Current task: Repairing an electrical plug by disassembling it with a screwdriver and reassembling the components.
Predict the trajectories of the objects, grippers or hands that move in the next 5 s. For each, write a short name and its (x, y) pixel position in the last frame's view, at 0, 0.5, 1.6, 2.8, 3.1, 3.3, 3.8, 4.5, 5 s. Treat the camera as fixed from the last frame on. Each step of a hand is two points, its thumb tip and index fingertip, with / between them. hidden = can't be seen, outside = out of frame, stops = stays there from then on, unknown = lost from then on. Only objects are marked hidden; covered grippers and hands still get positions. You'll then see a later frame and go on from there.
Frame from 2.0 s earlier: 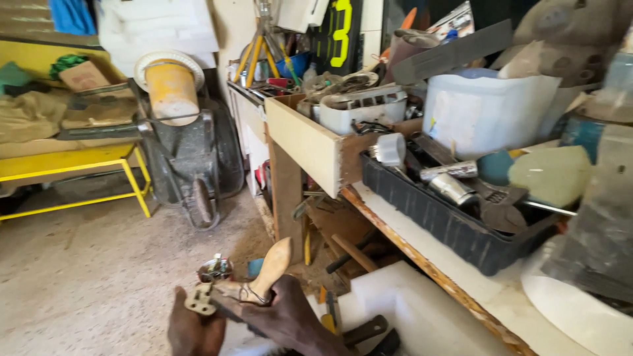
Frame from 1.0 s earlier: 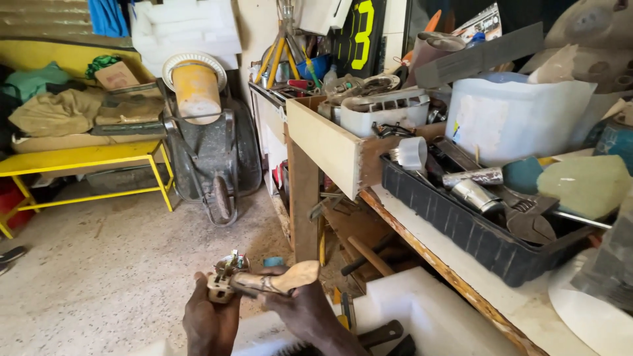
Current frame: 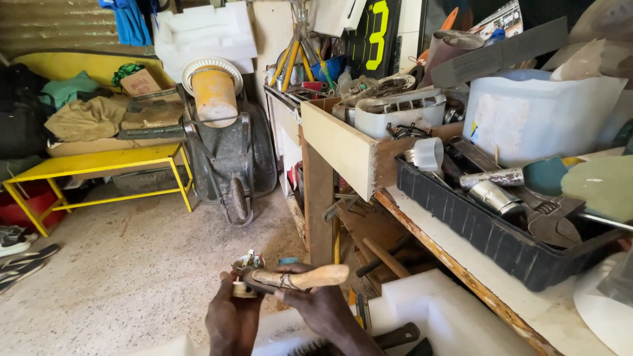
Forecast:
wooden-handled paintbrush: (287, 280) (292, 278) (293, 287) (291, 286) (295, 284) (296, 279) (301, 277) (305, 274) (303, 270)
cream three-pin electrical plug: (243, 288) (241, 289) (235, 293) (233, 297) (236, 297) (244, 297) (242, 299) (240, 301) (249, 283)
left hand: (227, 276)/(236, 267) (220, 271)/(242, 264) (215, 284)/(233, 276) (221, 281)/(235, 279) (213, 279)/(244, 277) (229, 270)/(244, 280) (232, 282)/(236, 284) (210, 287)/(239, 289) (230, 263)/(252, 277)
right hand: (276, 294)/(274, 272) (278, 292)/(281, 270) (279, 302)/(279, 280) (277, 304)/(277, 290) (264, 293)/(263, 284) (273, 289)/(273, 281) (283, 288)/(289, 291) (289, 283)/(318, 292) (285, 280)/(293, 262)

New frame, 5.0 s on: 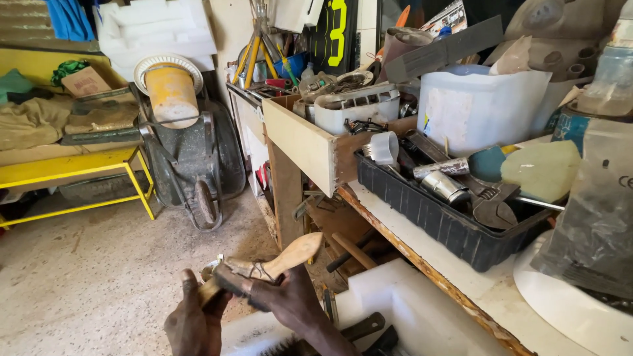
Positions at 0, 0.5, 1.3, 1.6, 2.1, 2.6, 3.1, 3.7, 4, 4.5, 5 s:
wooden-handled paintbrush: (263, 273) (268, 268) (264, 275) (265, 275) (269, 275) (276, 266) (269, 276) (273, 268) stops
cream three-pin electrical plug: (208, 292) (214, 290) (211, 291) (211, 295) (209, 285) (220, 288) (208, 286) (216, 287) (212, 291) (218, 296) (229, 298)
left hand: (185, 274)/(212, 285) (210, 282)/(222, 278) (191, 279)/(209, 276) (196, 285)/(209, 284) (194, 285)/(203, 284) (209, 288)/(220, 277) (197, 290)/(207, 275) (205, 287)/(216, 271) (192, 286)/(206, 278) (196, 286)/(209, 279) (217, 289)/(228, 279)
right hand: (243, 285)/(253, 266) (248, 282)/(255, 264) (244, 287)/(256, 273) (247, 289)/(241, 271) (256, 287)/(275, 295) (263, 277)/(274, 290) (253, 288)/(269, 297) (258, 274)/(275, 287) (257, 275)/(282, 287) (263, 273)/(275, 284) (259, 279)/(262, 259)

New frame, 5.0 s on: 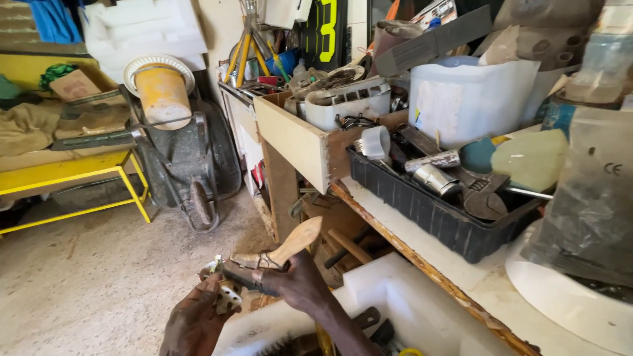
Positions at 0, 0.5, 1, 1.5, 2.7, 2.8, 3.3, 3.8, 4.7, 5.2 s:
wooden-handled paintbrush: (269, 261) (273, 259) (269, 267) (269, 271) (304, 251) (308, 251) (291, 256) (288, 256) (283, 259) (267, 265)
cream three-pin electrical plug: (226, 295) (222, 290) (215, 292) (229, 298) (236, 245) (237, 250) (248, 272) (232, 269) (220, 282) (228, 282)
left hand: (214, 287)/(225, 276) (209, 279)/(219, 273) (194, 280)/(207, 276) (249, 304)/(233, 285) (254, 235)/(245, 240) (255, 240)/(248, 243) (234, 265)/(237, 258) (222, 261)/(220, 266) (211, 270)/(213, 269) (215, 273)/(221, 268)
right hand: (254, 275)/(258, 255) (260, 274)/(265, 261) (260, 280)/(268, 259) (253, 284)/(256, 267) (275, 259)/(281, 241) (276, 260)/(283, 251) (279, 263)/(287, 262) (271, 269)/(274, 251) (268, 270)/(273, 253) (254, 276)/(261, 260)

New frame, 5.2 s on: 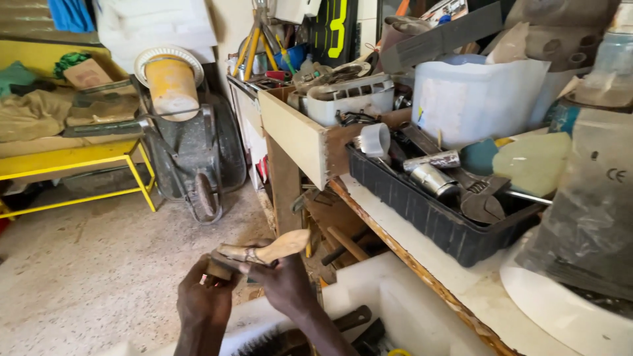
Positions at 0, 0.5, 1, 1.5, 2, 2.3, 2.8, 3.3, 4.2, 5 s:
cream three-pin electrical plug: (220, 270) (216, 273) (222, 271) (216, 271) (207, 273) (208, 274) (214, 286) (217, 286) (212, 291) (204, 294)
left hand: (207, 260)/(213, 256) (203, 261)/(209, 264) (231, 273)/(221, 268) (200, 264)/(205, 254) (188, 271)/(200, 266) (192, 264)/(201, 262) (205, 270)/(213, 269) (198, 262)/(208, 271) (202, 271)/(206, 271) (181, 267)/(194, 271)
right hand: (243, 265)/(252, 250) (249, 265)/(260, 251) (245, 264)/(253, 245) (238, 272)/(249, 252) (252, 265)/(263, 251) (239, 277)/(253, 252) (242, 278)/(249, 256) (236, 276)/(248, 253) (242, 273)/(257, 258) (247, 279)/(258, 259)

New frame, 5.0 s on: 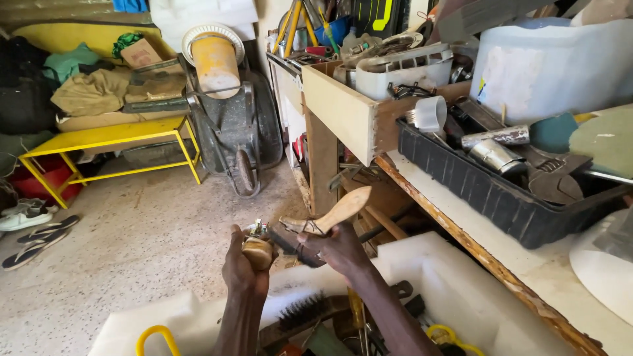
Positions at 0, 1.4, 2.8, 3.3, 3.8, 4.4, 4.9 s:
wooden-handled paintbrush: (313, 227) (304, 233) (291, 245) (303, 235) (293, 241) (305, 232) (299, 235)
cream three-pin electrical plug: (257, 253) (255, 254) (264, 265) (254, 261) (262, 260) (242, 259) (246, 260)
left hand: (238, 227)/(248, 232) (250, 238)/(255, 232) (260, 235)/(265, 240) (250, 237)/(255, 238) (251, 238)/(267, 235) (211, 231)/(244, 235) (241, 239)/(244, 237)
right hand: (298, 242)/(306, 225) (290, 250)/(300, 228) (287, 257)/(278, 240) (299, 249)/(293, 231) (287, 257)/(282, 236) (293, 247)/(292, 227) (284, 247)/(293, 232)

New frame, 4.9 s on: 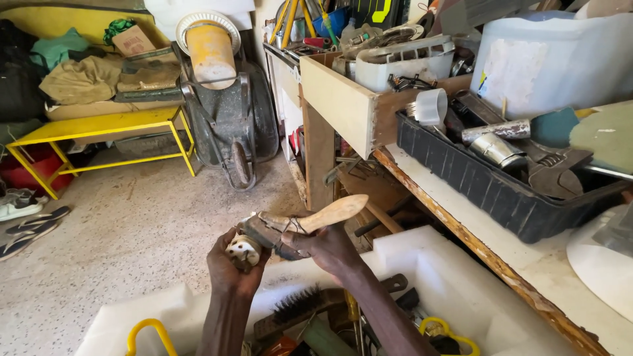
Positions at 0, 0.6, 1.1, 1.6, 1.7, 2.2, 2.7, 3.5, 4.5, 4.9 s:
cream three-pin electrical plug: (242, 251) (239, 250) (243, 236) (243, 235) (244, 233) (248, 242) (251, 239) (255, 239) (252, 241) (257, 238)
left hand: (237, 230)/(241, 228) (231, 233)/(238, 225) (215, 230)/(242, 218) (225, 228)/(243, 219) (225, 228)/(242, 220) (239, 228)/(247, 223) (242, 227)/(249, 221) (252, 230)/(264, 227) (243, 228)/(248, 225) (241, 228)/(252, 224)
right hand: (282, 238)/(291, 224) (282, 248)/(283, 226) (287, 240)/(298, 231) (285, 250)/(292, 224) (284, 247)/(293, 221) (278, 245)/(277, 220) (286, 244)/(286, 221) (281, 240)/(278, 220) (299, 239)/(295, 219) (300, 237)/(295, 220)

